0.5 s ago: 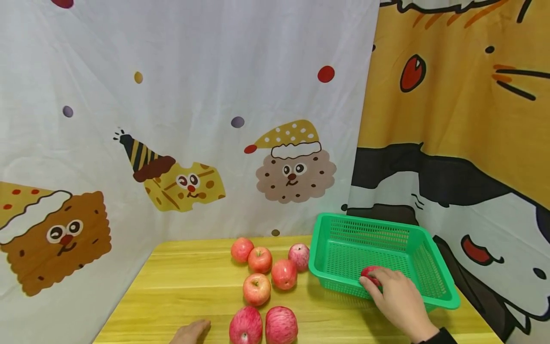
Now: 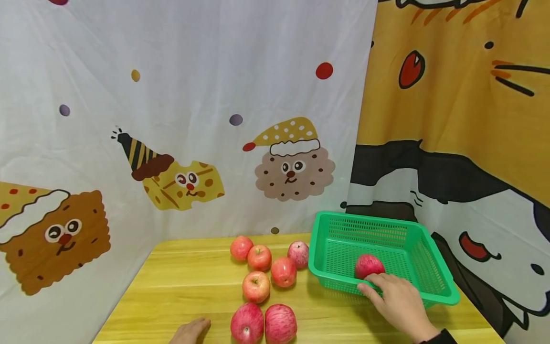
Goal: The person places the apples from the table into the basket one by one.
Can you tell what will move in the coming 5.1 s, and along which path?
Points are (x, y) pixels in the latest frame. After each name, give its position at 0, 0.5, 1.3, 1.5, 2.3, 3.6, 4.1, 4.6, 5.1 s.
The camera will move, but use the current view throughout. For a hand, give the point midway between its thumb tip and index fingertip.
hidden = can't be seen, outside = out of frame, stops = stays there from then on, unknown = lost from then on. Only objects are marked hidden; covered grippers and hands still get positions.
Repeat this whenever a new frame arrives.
green plastic basket: (378, 258) (377, 259) (355, 263) stops
large crimson apple: (247, 324) (247, 324) (250, 322) (252, 322) (248, 322) (310, 255) (319, 263) (319, 270) (321, 275)
right hand: (364, 285) (365, 295) (345, 303) (348, 302) (355, 304) stops

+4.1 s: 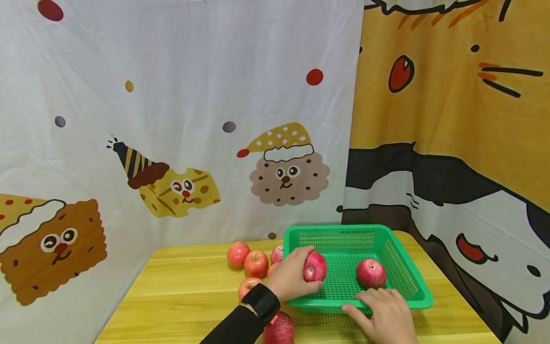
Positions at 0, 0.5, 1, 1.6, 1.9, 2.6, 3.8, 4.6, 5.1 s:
large crimson apple: (314, 268) (314, 274) (317, 279) (319, 287) stops
large streaked red apple: (278, 329) (278, 329) (278, 329) (278, 329) (278, 329) (278, 329) (278, 329) (257, 325) (259, 316)
left hand: (321, 266) (321, 273) (325, 278) (327, 283) (327, 282) (325, 278) (326, 334) (311, 339) (265, 335)

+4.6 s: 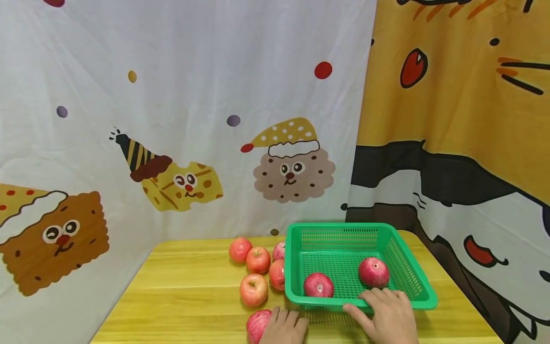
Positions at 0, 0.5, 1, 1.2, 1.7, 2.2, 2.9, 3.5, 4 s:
large streaked red apple: (260, 327) (262, 319) (266, 308) (268, 302) (309, 279) (349, 261) stops
left hand: (313, 338) (267, 333) unknown

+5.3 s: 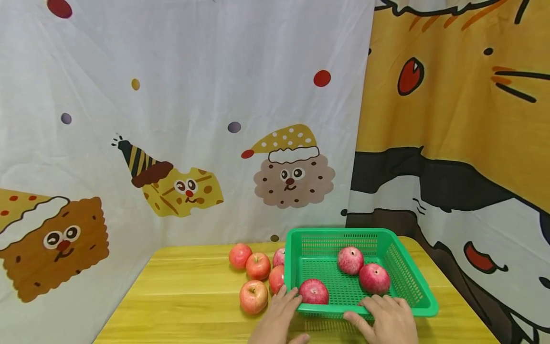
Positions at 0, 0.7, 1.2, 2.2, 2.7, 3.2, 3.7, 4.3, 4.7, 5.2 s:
red and yellow apple: (253, 296) (257, 295) (260, 297) (262, 305) (270, 284) (308, 284) (314, 285) (337, 283) (348, 292) (350, 292)
left hand: (308, 317) (265, 304) (266, 301) (268, 306) (276, 284) (314, 283) (323, 284) (350, 287) (356, 293) (355, 293)

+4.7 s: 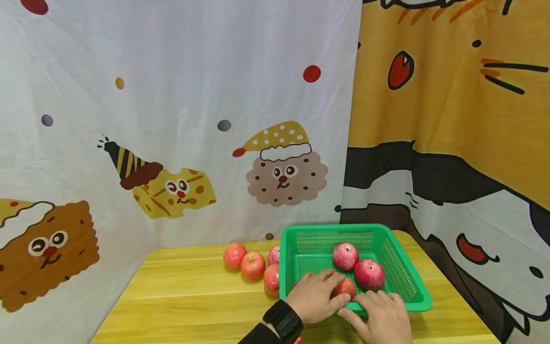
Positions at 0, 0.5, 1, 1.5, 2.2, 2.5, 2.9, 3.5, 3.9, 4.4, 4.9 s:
small orange-red apple: (272, 279) (272, 279) (272, 279) (272, 279) (272, 279) (272, 279) (272, 279) (272, 279) (276, 293) (278, 305) (276, 314)
left hand: (350, 289) (350, 289) (349, 289) (346, 287) (297, 255) (283, 256) (274, 260) (272, 265) (282, 287) (285, 302) (284, 313)

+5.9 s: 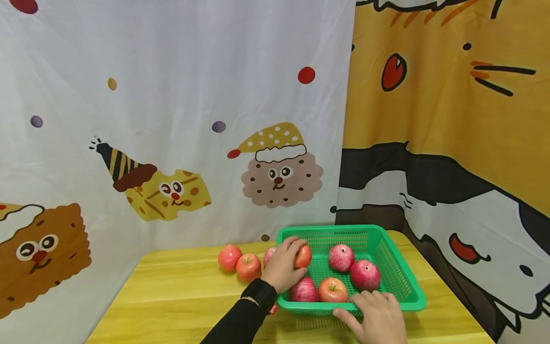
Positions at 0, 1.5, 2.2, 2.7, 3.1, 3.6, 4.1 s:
small orange-red apple: (301, 256) (319, 268) (310, 268) (319, 269) (317, 268) stops
left hand: (308, 256) (312, 265) (307, 260) (306, 271) (305, 269) (307, 262) (307, 263)

